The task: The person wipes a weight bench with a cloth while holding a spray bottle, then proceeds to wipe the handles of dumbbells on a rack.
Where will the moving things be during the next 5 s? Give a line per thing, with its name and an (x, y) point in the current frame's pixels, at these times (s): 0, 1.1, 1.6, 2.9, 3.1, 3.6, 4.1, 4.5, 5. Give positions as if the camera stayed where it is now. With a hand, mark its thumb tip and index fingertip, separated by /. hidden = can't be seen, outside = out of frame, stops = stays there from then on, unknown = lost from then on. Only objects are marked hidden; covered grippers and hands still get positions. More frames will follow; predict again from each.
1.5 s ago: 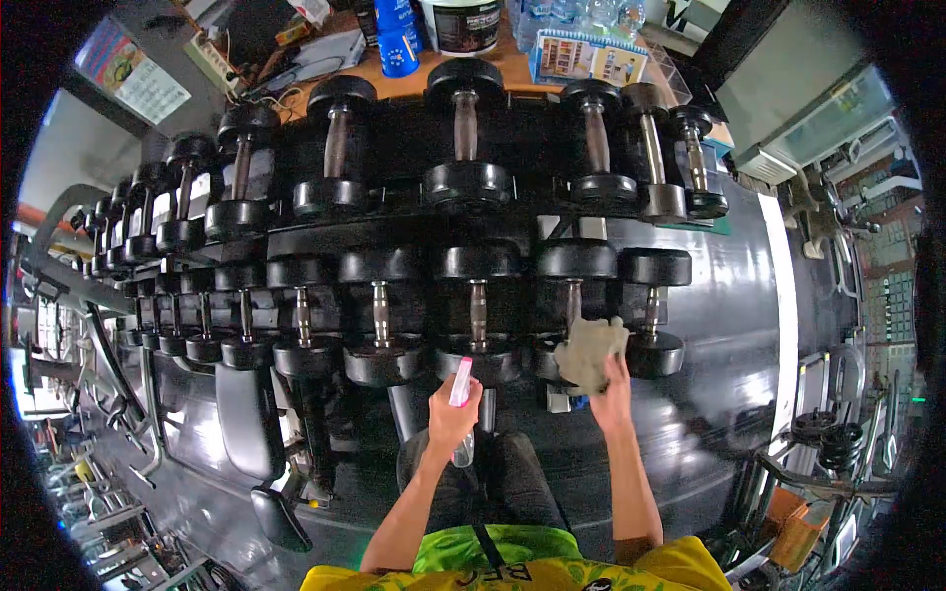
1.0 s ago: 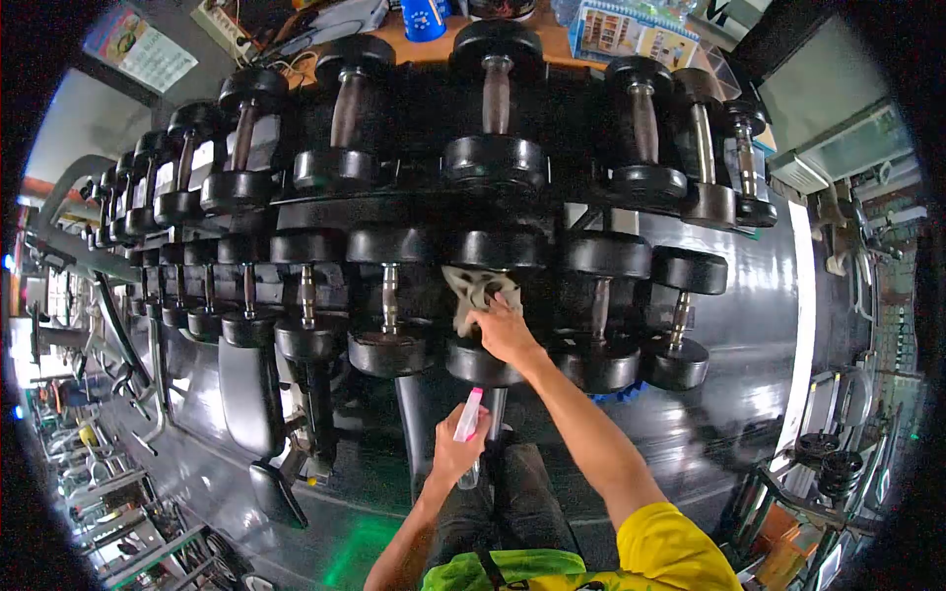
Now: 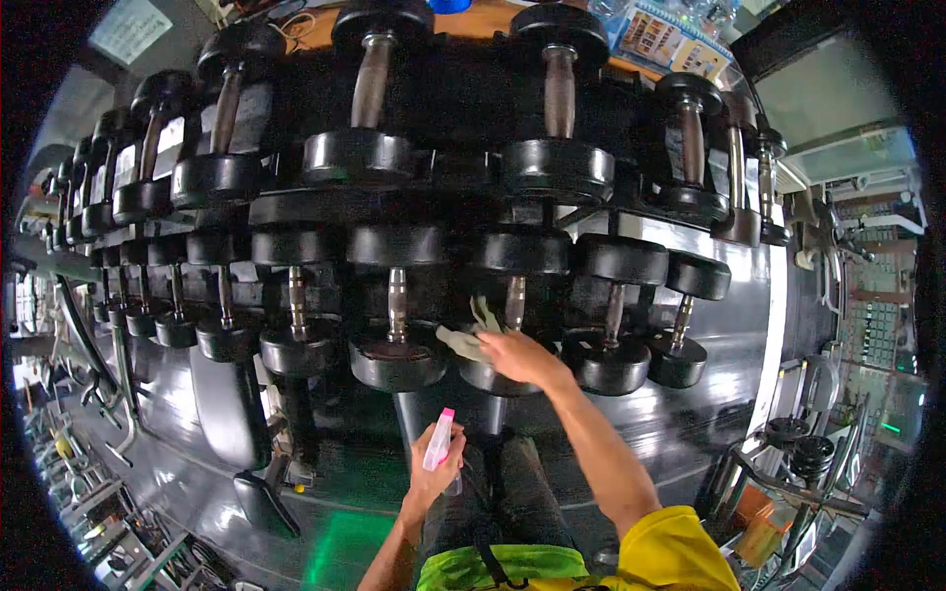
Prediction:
spray bottle with pink nozzle: (440, 449) (445, 444) (459, 454) (461, 464) (468, 471) (477, 496) (471, 503) (456, 495) (440, 491)
beige cleaning cloth: (469, 337) (475, 315) (520, 333) (505, 338) (562, 364) (459, 356) (568, 356) (543, 413) (508, 375)
left hand: (461, 437)/(460, 432) (466, 436)/(464, 429) (479, 445)/(476, 437) (481, 451)/(478, 445) (486, 458)/(484, 452) (494, 485)/(491, 480) (487, 492)/(484, 487) (473, 484)/(470, 479) (458, 480)/(457, 476)
right hand: (485, 350)/(482, 344) (459, 338)/(457, 334) (543, 354)/(536, 349) (516, 367)/(501, 359) (561, 391)/(552, 376) (460, 400)/(458, 395) (563, 384)/(556, 366) (572, 391)/(563, 374) (516, 394)/(525, 365)

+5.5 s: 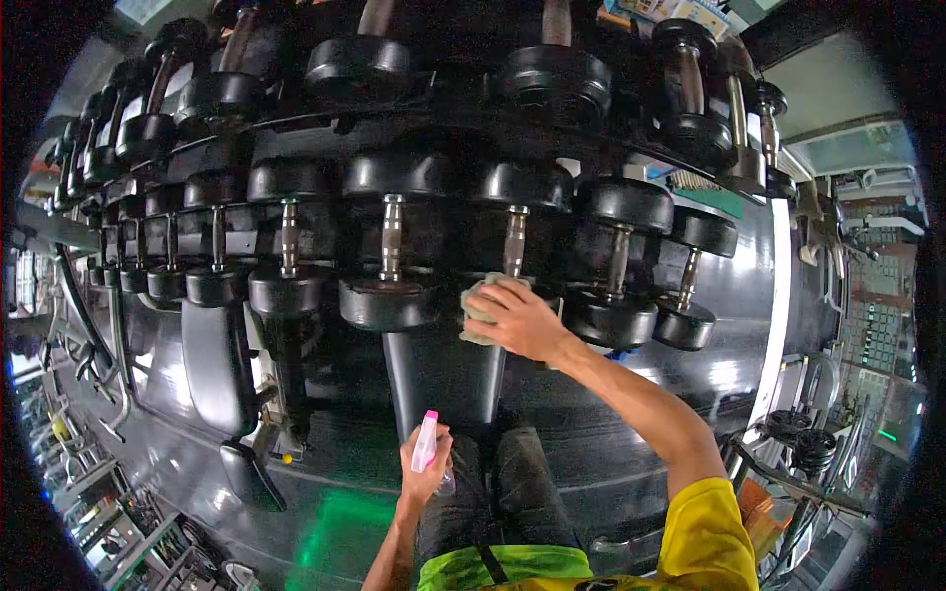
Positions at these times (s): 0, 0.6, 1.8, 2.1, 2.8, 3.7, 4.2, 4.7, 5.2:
spray bottle with pink nozzle: (429, 449) (441, 450) (452, 469) (463, 480) (461, 467) (412, 470) (403, 473) (419, 477) (428, 477)
beige cleaning cloth: (482, 306) (486, 305) (524, 343) (513, 370) (495, 357) (503, 358) (465, 336) (543, 351) (447, 276)
left hand: (449, 437)/(446, 432) (463, 441)/(459, 432) (472, 459)/(468, 453) (480, 467)/(478, 464) (481, 457)/(478, 453) (432, 461)/(430, 455) (421, 463)/(419, 459) (437, 467)/(435, 462) (446, 465)/(443, 461)
right hand: (489, 328)/(475, 324) (501, 332)/(486, 318) (524, 336)/(524, 329) (532, 369)/(518, 358) (526, 355)/(513, 347) (534, 358)/(519, 348) (485, 322)/(472, 315) (533, 388)/(537, 363) (465, 337)/(453, 322)

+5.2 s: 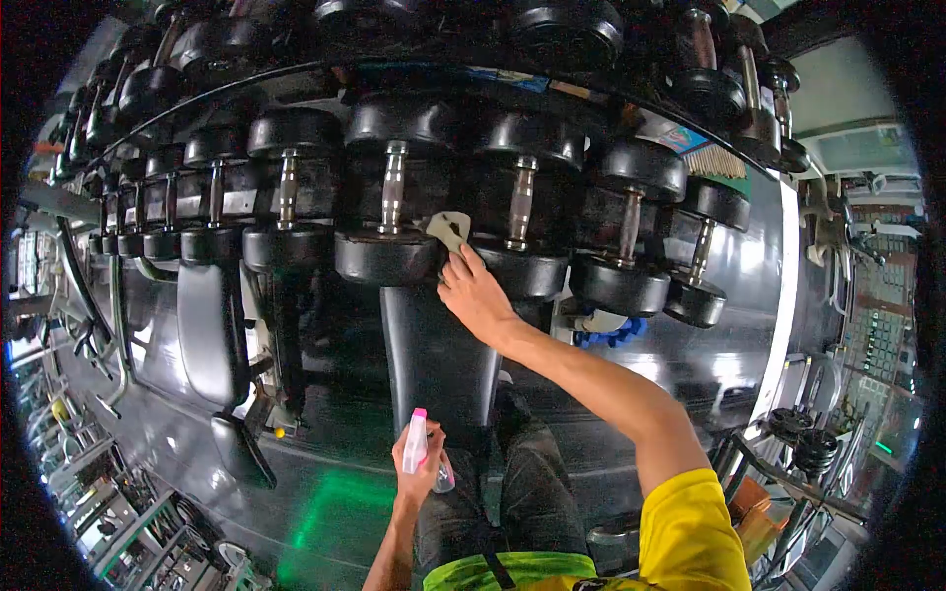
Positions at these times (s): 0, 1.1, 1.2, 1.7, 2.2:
spray bottle with pink nozzle: (420, 448) (505, 487) (521, 501) (580, 542) (610, 573)
beige cleaning cloth: (449, 230) (613, 383) (636, 380) (718, 414) (753, 427)
left hand: (440, 435)/(437, 430) (537, 468)/(533, 458) (556, 482)/(553, 476) (620, 522)/(615, 507) (651, 549)/(650, 534)
right hand: (467, 295)/(454, 280) (628, 394)/(615, 371) (647, 401)/(643, 369) (738, 422)/(729, 387) (778, 432)/(766, 398)

